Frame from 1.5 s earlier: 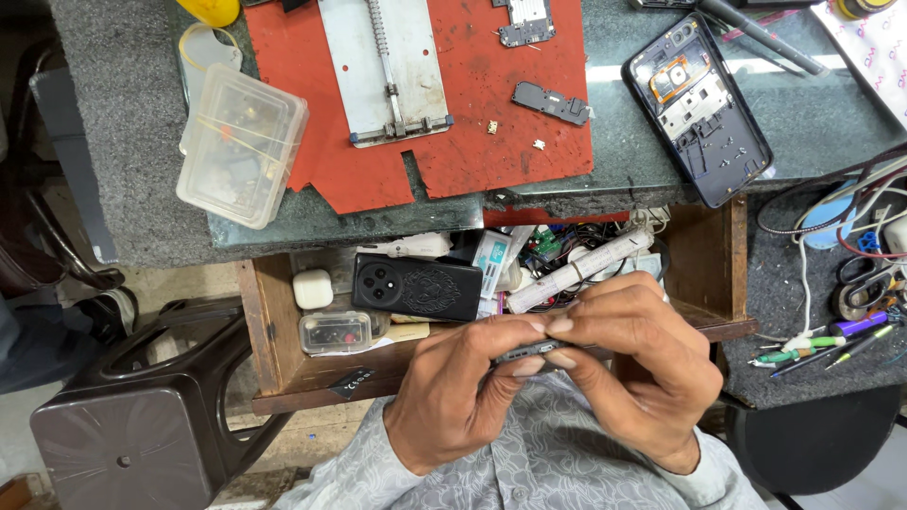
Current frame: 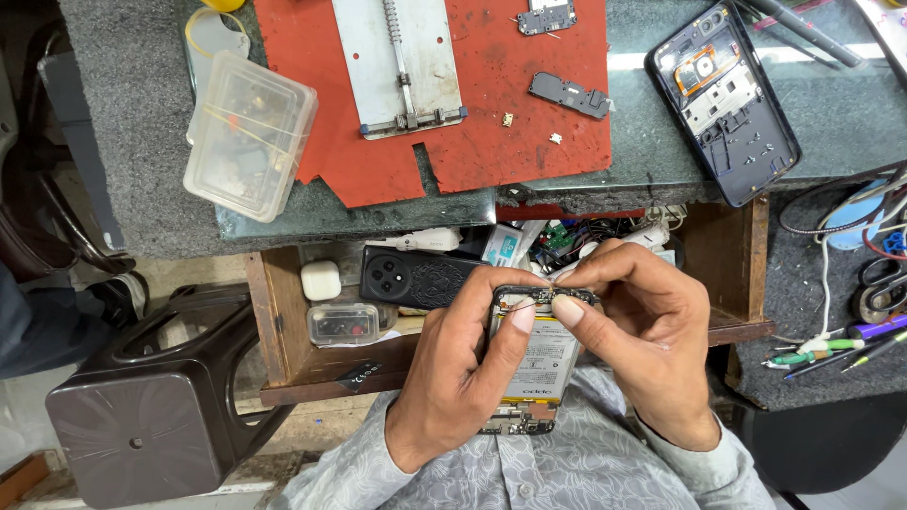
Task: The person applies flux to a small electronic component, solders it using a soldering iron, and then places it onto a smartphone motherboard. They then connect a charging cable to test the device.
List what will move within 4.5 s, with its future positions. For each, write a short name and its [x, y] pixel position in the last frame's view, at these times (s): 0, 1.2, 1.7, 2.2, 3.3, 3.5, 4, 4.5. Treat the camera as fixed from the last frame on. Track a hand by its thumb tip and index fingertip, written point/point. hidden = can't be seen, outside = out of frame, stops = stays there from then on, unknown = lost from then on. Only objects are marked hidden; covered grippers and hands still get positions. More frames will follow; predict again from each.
opened smartphone with exposed battery: [533, 361] [541, 366] [532, 351] [531, 353] [379, 258] [408, 247] [504, 152] [493, 100]
metal circuit board holder: [398, 60] [398, 60] [398, 60] [398, 60] [450, 78] [575, 125] outside [901, 72]
left hand: [526, 313]/[535, 289] [529, 328]/[536, 300] [534, 333]/[538, 268] [533, 328]/[515, 268] [382, 208]/[355, 134] [418, 187]/[390, 102] [516, 90]/[498, 17] [494, 77]/outside
right hand: [565, 310]/[569, 287] [551, 324]/[571, 304] [577, 309]/[569, 269] [559, 293]/[556, 279] [549, 121]/[540, 101] [722, 194]/[741, 167] outside outside

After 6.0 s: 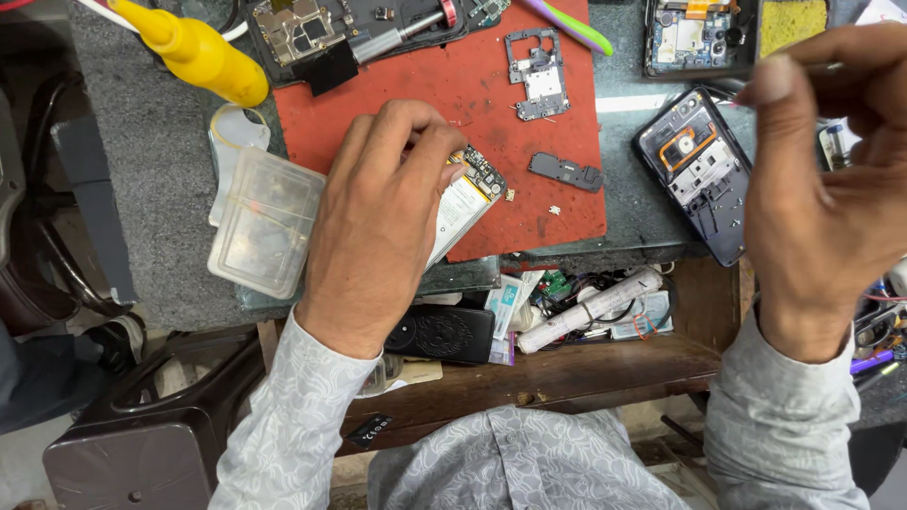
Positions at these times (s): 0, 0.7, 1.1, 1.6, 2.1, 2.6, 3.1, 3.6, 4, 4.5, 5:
opened smartphone with exposed battery: [446, 215] [454, 208] [450, 215] [446, 215] [452, 194] [456, 180] [455, 178] [450, 181] [449, 181] [438, 189] [447, 189]
metal tweezers: [726, 93] [632, 131] [610, 122] [652, 164] [660, 183] [596, 214] [582, 218] [573, 215] [575, 213] stops
left hand: [458, 172]/[456, 142] [452, 179]/[454, 156] [451, 203]/[462, 162] [460, 197]/[465, 174] [464, 171]/[452, 164] [451, 163]/[447, 144] [448, 167]/[445, 141] [443, 170]/[441, 142] [443, 177]/[443, 147] [445, 183]/[454, 151] [447, 185]/[463, 152]
right hand: [759, 114]/[774, 102] [626, 137]/[640, 129] [629, 162]/[625, 150] [631, 163]/[639, 157] [586, 152]/[604, 139] [523, 176]/[529, 167] [509, 176]/[515, 166] [497, 180]/[503, 166] [498, 178]/[503, 166] [500, 179]/[506, 170] [510, 175]/[516, 168]

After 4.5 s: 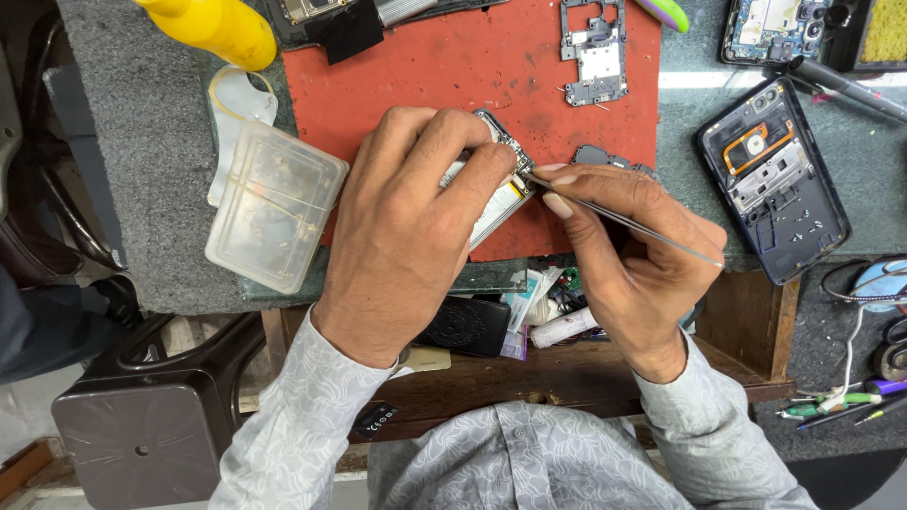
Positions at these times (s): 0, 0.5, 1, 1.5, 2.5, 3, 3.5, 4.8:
opened smartphone with exposed battery: [482, 201] [486, 201] [484, 203] [486, 203] [484, 170] [483, 189] [477, 215] [471, 195]
metal tweezers: [624, 220] [629, 215] [624, 215] [625, 213] [621, 216] [622, 221] [617, 221] [653, 208]
left hand: [489, 193]/[507, 156] [491, 193]/[518, 158] [489, 197]/[514, 161] [492, 198]/[508, 161] [496, 200]/[513, 176] [495, 209]/[513, 179] [505, 212]/[528, 181] [538, 259]/[557, 211]
right hand: [557, 193]/[568, 183] [571, 187]/[580, 181] [564, 191]/[573, 187] [563, 191]/[575, 183] [561, 191]/[572, 182] [564, 194]/[575, 187] [583, 199]/[593, 196] [644, 218]/[658, 205]

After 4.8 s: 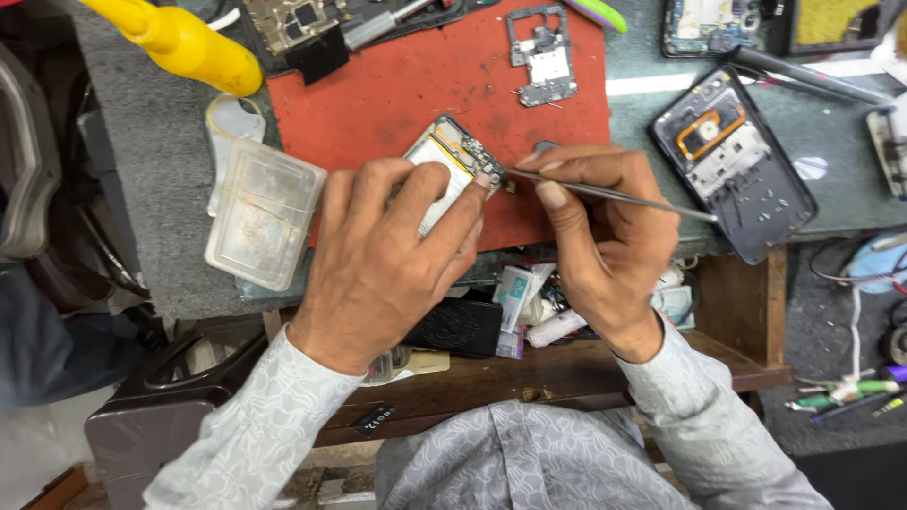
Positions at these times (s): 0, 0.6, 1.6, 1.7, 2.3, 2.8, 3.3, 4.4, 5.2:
opened smartphone with exposed battery: [437, 191] [414, 208] stops
metal tweezers: [609, 194] [628, 96] stops
white charging cable: hidden hidden hidden hidden outside outside outside hidden [815, 388]
left hand: [470, 231]/[476, 185] [514, 311]/[523, 274] [593, 426]/[617, 410] [603, 432]/[633, 419] [614, 425]/[629, 405] [599, 418]/[612, 394] [587, 412]/[596, 387] unknown
right hand: [545, 185]/[555, 172] [812, 235]/[890, 166] outside outside outside outside outside outside [578, 490]/[555, 424]

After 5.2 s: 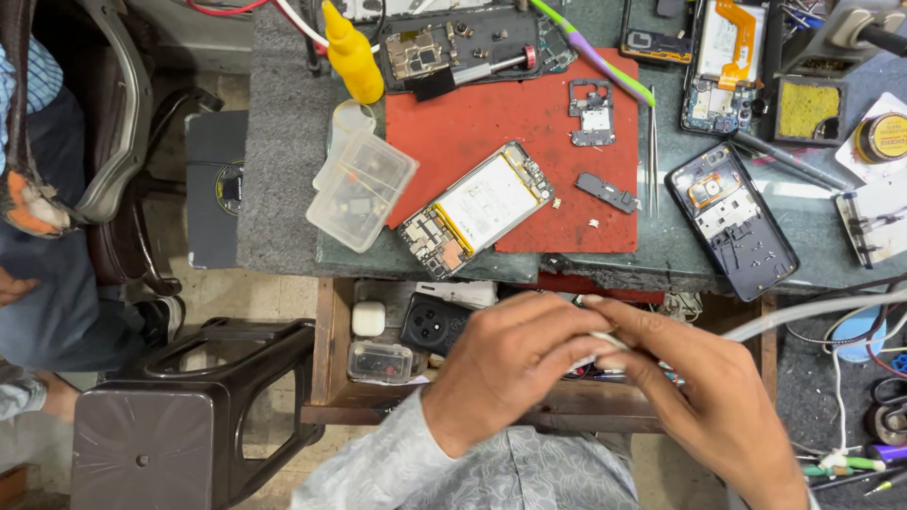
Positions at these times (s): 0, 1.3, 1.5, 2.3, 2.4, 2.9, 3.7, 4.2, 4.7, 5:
clear plastic parts box: [361, 191] [379, 256] [459, 278] [531, 250] [546, 253] [568, 283] [588, 274] [578, 286] [544, 368] [423, 317]
white charging cable: [794, 315] [804, 283] [814, 287] [879, 290] [896, 291] outside outside [898, 290] [782, 338] [762, 319]
left hand: [596, 352]/[597, 317] [416, 279]/[378, 180] [485, 315]/[468, 216] [602, 285]/[523, 183] [644, 294]/[552, 184] [680, 321]/[604, 205] [688, 303]/[631, 181] [671, 321]/[626, 195] [536, 350]/[541, 303] [431, 315]/[401, 286]
right hand: [623, 361]/[613, 301] [669, 205]/[645, 185] [607, 227]/[607, 207] [699, 267]/[711, 260] [684, 280]/[705, 275] [726, 287]/[764, 280] [696, 314]/[742, 335] [635, 346]/[701, 313] [586, 418]/[613, 387] [712, 318]/[771, 296]

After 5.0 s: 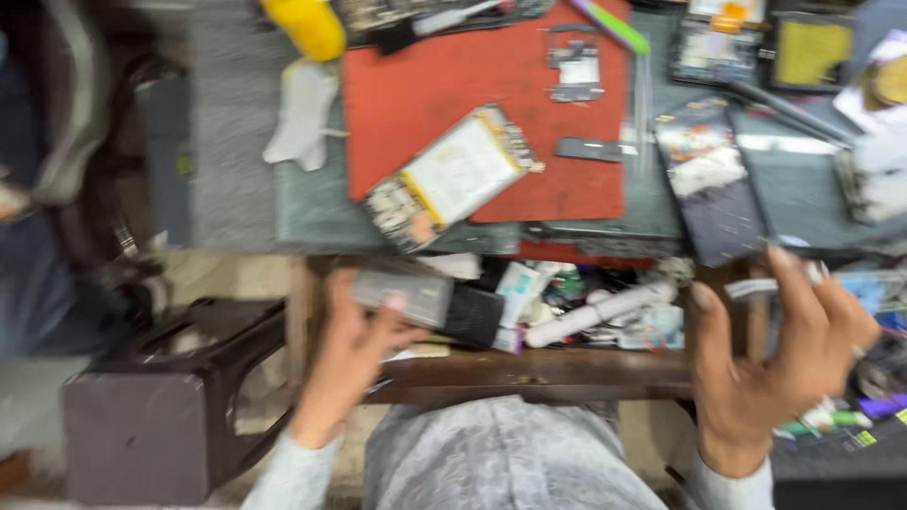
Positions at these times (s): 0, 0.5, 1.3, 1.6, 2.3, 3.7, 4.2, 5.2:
opened smartphone with exposed battery: [451, 177] [451, 177] [451, 177] [451, 177] [467, 165] [475, 171] stops
clear plastic parts box: [402, 293] [397, 268] hidden hidden hidden hidden hidden hidden
white charging cable: [751, 288] [782, 227] [887, 207] [846, 211] [813, 197] [806, 192] [780, 173] [771, 174]
left hand: [396, 296]/[367, 265] [412, 270]/[365, 243] [490, 231]/[464, 163] [495, 190]/[481, 66] [478, 192]/[473, 73] [508, 201]/[547, 138] [497, 193]/[534, 138] [491, 192]/[530, 137]
right hand: [696, 290]/[761, 266] [720, 242]/[810, 185] [703, 199]/[720, 167] [636, 205]/[642, 182] [604, 173]/[605, 154] [592, 152]/[598, 131] [596, 140]/[586, 123] [587, 134]/[578, 118]

